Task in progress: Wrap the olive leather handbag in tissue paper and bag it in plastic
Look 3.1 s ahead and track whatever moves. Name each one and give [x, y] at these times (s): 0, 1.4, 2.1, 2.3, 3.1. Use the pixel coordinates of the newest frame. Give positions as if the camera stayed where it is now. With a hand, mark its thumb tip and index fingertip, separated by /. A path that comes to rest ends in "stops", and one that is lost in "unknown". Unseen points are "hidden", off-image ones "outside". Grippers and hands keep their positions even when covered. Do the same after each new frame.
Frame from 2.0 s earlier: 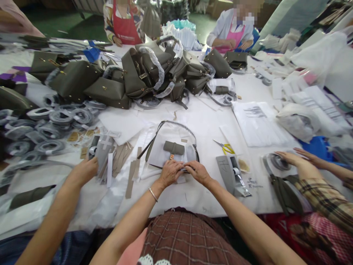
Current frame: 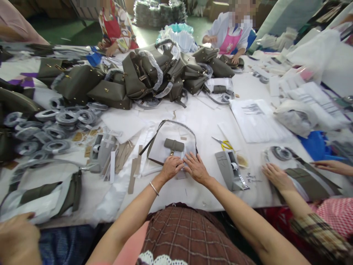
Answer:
right hand: [185, 167]/[183, 159] [183, 181]/[181, 182] [185, 160]/[185, 162] [184, 158]/[185, 160] [183, 157]/[187, 159]

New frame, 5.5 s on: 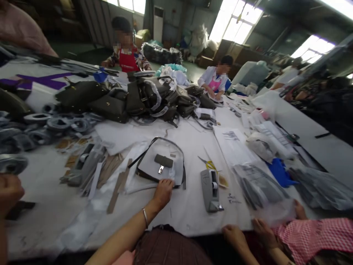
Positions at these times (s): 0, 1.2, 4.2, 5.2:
left hand: [169, 188]/[174, 183] [171, 189]/[174, 182] [149, 177]/[152, 172] [149, 192]/[148, 188]
right hand: [219, 222]/[223, 229] [170, 172]/[170, 168] [159, 180]/[155, 175] [160, 192]/[155, 174]

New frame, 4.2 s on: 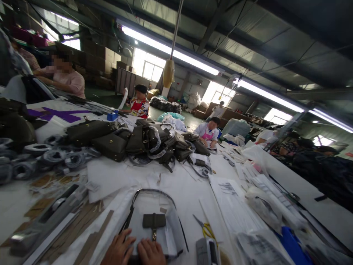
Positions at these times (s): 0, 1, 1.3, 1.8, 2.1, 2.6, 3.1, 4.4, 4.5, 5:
left hand: [129, 246]/[135, 237] outside outside/[125, 238] [126, 259]/[129, 253] [124, 262]/[133, 255] [136, 242]/[139, 235] [147, 228]/[144, 220] [133, 246]/[122, 248] [134, 244]/[123, 245] [135, 236]/[122, 224]
right hand: [140, 253]/[137, 244] outside/[139, 241] outside/[134, 244] [140, 263]/[131, 246] outside/[129, 249] outside/[126, 251] outside/[127, 247] outside/[131, 249] outside/[132, 246] [143, 249]/[137, 234]

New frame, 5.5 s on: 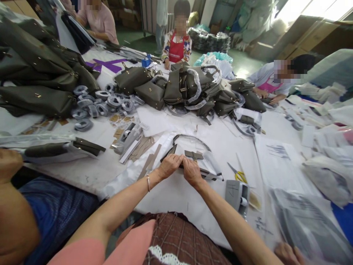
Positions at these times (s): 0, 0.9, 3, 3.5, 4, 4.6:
left hand: [179, 162]/[183, 156] [170, 166]/[176, 164] unknown
right hand: [186, 166]/[181, 157] [199, 147]/[200, 152] [192, 133]/[191, 128] [192, 130]/[191, 132] [189, 130]/[189, 131] [187, 131]/[184, 126]

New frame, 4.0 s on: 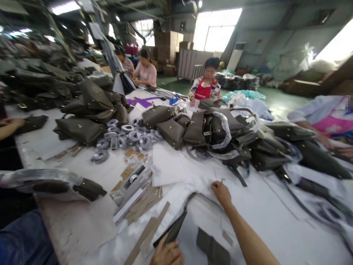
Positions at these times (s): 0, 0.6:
right hand: [213, 186]/[212, 187] [210, 187]/[206, 176]

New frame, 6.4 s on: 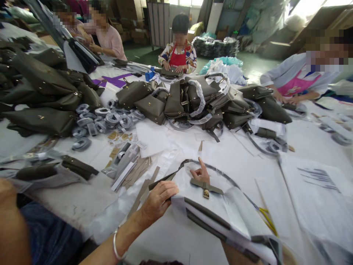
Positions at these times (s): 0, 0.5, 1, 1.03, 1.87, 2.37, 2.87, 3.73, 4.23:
olive leather handbag with white tissue wrap: [208, 199] [207, 190] [197, 201] [197, 202] [196, 204] [197, 207] [196, 205] [191, 195] [197, 205]
left hand: [170, 196]/[179, 192] [171, 186]/[179, 182] [175, 212]/[179, 209] [174, 214]/[178, 210] [169, 215]/[179, 210] [171, 215]/[178, 209] [169, 215]/[178, 210] [173, 220]/[179, 216] [172, 219]/[179, 214]

